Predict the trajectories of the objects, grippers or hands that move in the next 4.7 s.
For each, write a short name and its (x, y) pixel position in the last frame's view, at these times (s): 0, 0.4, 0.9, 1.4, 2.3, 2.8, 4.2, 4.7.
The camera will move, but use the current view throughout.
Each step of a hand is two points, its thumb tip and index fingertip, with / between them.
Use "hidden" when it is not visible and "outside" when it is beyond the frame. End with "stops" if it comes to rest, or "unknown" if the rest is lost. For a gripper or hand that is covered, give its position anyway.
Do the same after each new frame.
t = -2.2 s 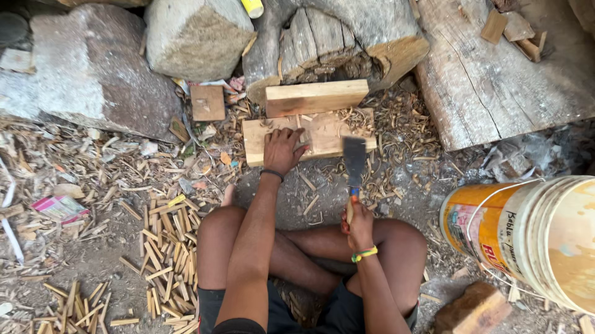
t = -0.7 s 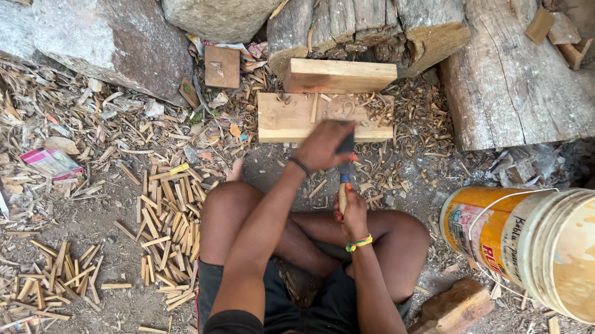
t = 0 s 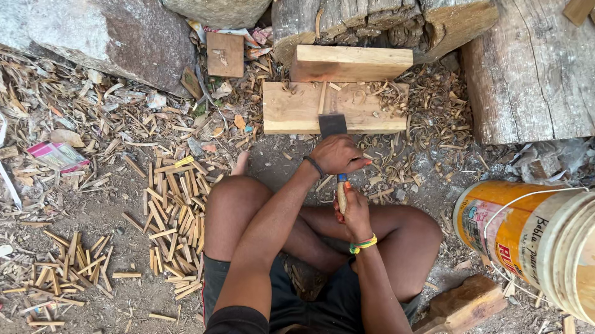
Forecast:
wide-bladed chisel with wooden handle: (340, 167) (342, 167) (342, 165) (355, 174) (352, 168) (345, 169) (339, 157) (340, 128)
left hand: (369, 165)/(352, 161) (371, 165)/(354, 161) (369, 153)/(368, 141) (321, 132)/(319, 113) (347, 128)/(331, 95) (375, 169)/(358, 162) (365, 142)/(363, 139) (365, 123)/(366, 120)
right hand: (349, 183)/(338, 197) (350, 183)/(340, 196) (349, 184)/(339, 195) (359, 191)/(349, 199) (359, 186)/(348, 197) (354, 187)/(342, 200) (344, 181)/(334, 191) (343, 143)/(332, 164)

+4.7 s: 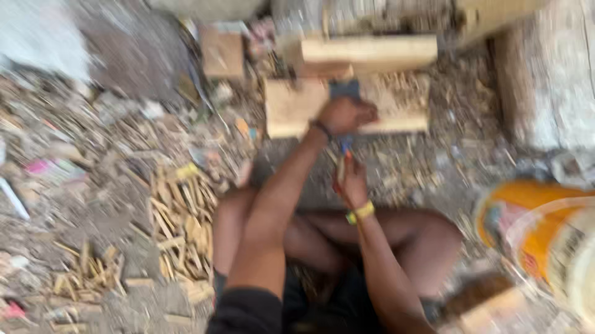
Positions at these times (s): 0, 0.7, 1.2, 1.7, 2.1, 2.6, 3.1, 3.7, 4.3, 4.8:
wide-bladed chisel with wooden handle: (345, 136) (365, 188) (355, 181) (353, 179) (346, 178) (347, 174) (344, 163) (347, 158) (382, 160) (371, 178)
thin pale wooden stick: (329, 105) (329, 105) (329, 105) (329, 105) (329, 105) (329, 105) (329, 105) (329, 105) (323, 121) (327, 110)
left hand: (373, 129)/(374, 124) (393, 188)/(379, 181) (384, 176)/(373, 172) (381, 172)/(370, 168) (371, 154)/(371, 149) (375, 154)/(375, 151) (374, 144)/(374, 142) (375, 135)/(377, 131) (331, 148)/(322, 125) (332, 140)/(327, 125)
right hand: (349, 155)/(338, 176) (377, 204)/(363, 217) (368, 198)/(355, 209) (366, 197)/(354, 209) (357, 196)/(347, 210) (353, 195)/(344, 207) (350, 182)/(337, 195) (351, 174)/(337, 189) (388, 183)/(369, 187) (376, 197)/(362, 207)

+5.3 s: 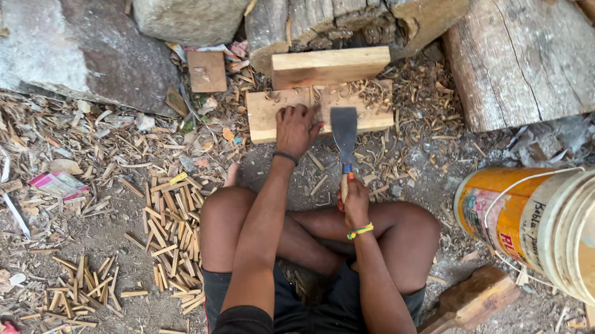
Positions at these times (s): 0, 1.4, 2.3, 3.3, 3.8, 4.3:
wide-bladed chisel with wooden handle: (347, 159) (331, 164) (330, 148) (365, 165) (330, 162) (329, 149)
left hand: (322, 124)/(317, 106) (361, 154)/(359, 136) (357, 125)/(352, 127) (367, 162)/(364, 144) (359, 152)/(348, 152) (359, 137)/(352, 139)
right hand: (352, 177)/(342, 186) (343, 183)/(333, 196) (336, 164)/(326, 179) (375, 182)/(359, 194) (342, 178)/(331, 191) (337, 168)/(326, 182)

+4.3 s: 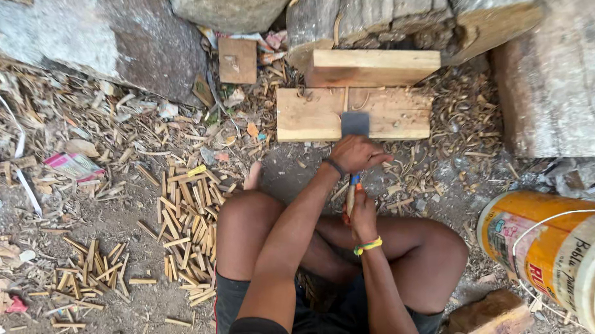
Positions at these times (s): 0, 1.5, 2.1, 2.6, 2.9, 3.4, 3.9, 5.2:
wide-bladed chisel with wooden handle: (355, 167) (385, 185) (376, 180) (361, 177) (356, 175) (352, 159) (361, 164) (404, 171)
thin pale wooden stick: (346, 101) (336, 114) (338, 111) (341, 106) (341, 106) (341, 106) (341, 106) (343, 110)
left hand: (390, 160)/(381, 159) (340, 141)/(340, 127) (353, 138)/(343, 106) (394, 165)/(392, 152) (387, 159)/(383, 154) (375, 142)/(374, 144) (390, 146)/(385, 143) (350, 132)/(340, 121)
right hand: (361, 188)/(347, 200) (390, 204)/(372, 211) (382, 198)/(368, 208) (372, 196)/(359, 208) (364, 193)/(353, 206) (361, 176)/(348, 194) (370, 182)/(357, 194) (409, 191)/(390, 197)

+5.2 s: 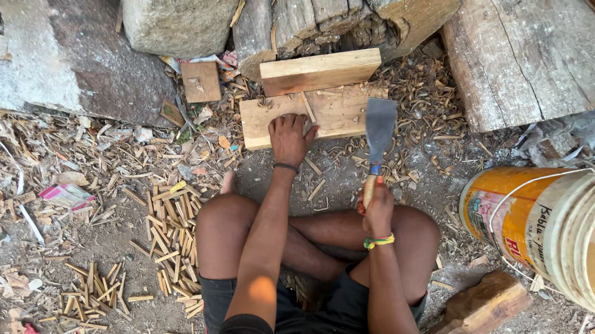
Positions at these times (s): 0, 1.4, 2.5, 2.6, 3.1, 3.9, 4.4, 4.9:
wide-bladed chisel with wooden handle: (376, 159) (331, 173) (329, 153) (326, 153) (434, 151) (386, 169) (366, 179) (363, 174)
thin pale wooden stick: (308, 108) (306, 109) hidden hidden (313, 111) (211, 198) (105, 317) outside
left hand: (316, 127)/(305, 118) (356, 150)/(347, 150) (352, 135)/(344, 135) (352, 132)/(346, 130) (331, 135)/(314, 122) (216, 205)/(207, 202) (124, 315)/(121, 322) (164, 273)/(158, 275)
right hand: (382, 178)/(366, 186) (342, 189)/(333, 207) (336, 168)/(326, 187) (334, 168)/(325, 185) (422, 173)/(397, 171) (390, 190)/(377, 196) (371, 181)/(364, 197) (366, 177)/(364, 191)

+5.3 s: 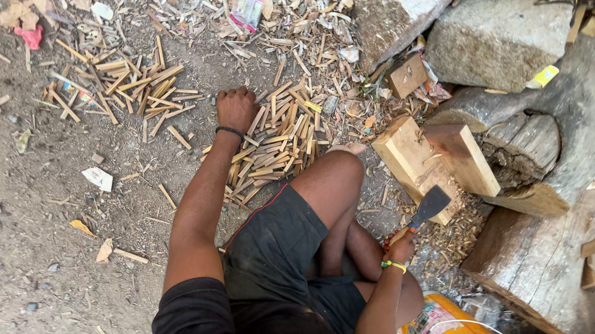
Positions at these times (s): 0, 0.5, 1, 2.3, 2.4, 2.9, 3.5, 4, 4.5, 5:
wide-bladed chisel with wooden handle: (416, 221) (428, 225) (423, 226) (390, 180) (374, 170) (427, 231) (432, 229) (430, 233) (411, 218) (408, 213)
thin brown wooden stick: (258, 98) (343, 137) (451, 185) (476, 171) (472, 171) (455, 171) (449, 164) (450, 167) (457, 170) (457, 170)
left hand: (258, 109)/(250, 102) (256, 101)/(253, 96) (448, 176)/(453, 177) (467, 174)/(472, 170) (467, 180)/(475, 177) (448, 173)/(452, 174) (436, 166)/(449, 159) (432, 175)/(457, 154) (438, 242)/(447, 230) (437, 231)/(428, 220)
right hand: (416, 226)/(397, 229) (423, 235)/(405, 238) (414, 236)/(399, 234) (379, 195)/(374, 190) (375, 193)/(368, 189) (416, 236)/(404, 240) (421, 234)/(409, 237) (421, 239)/(407, 241) (401, 231)/(383, 231) (401, 230)/(383, 229)

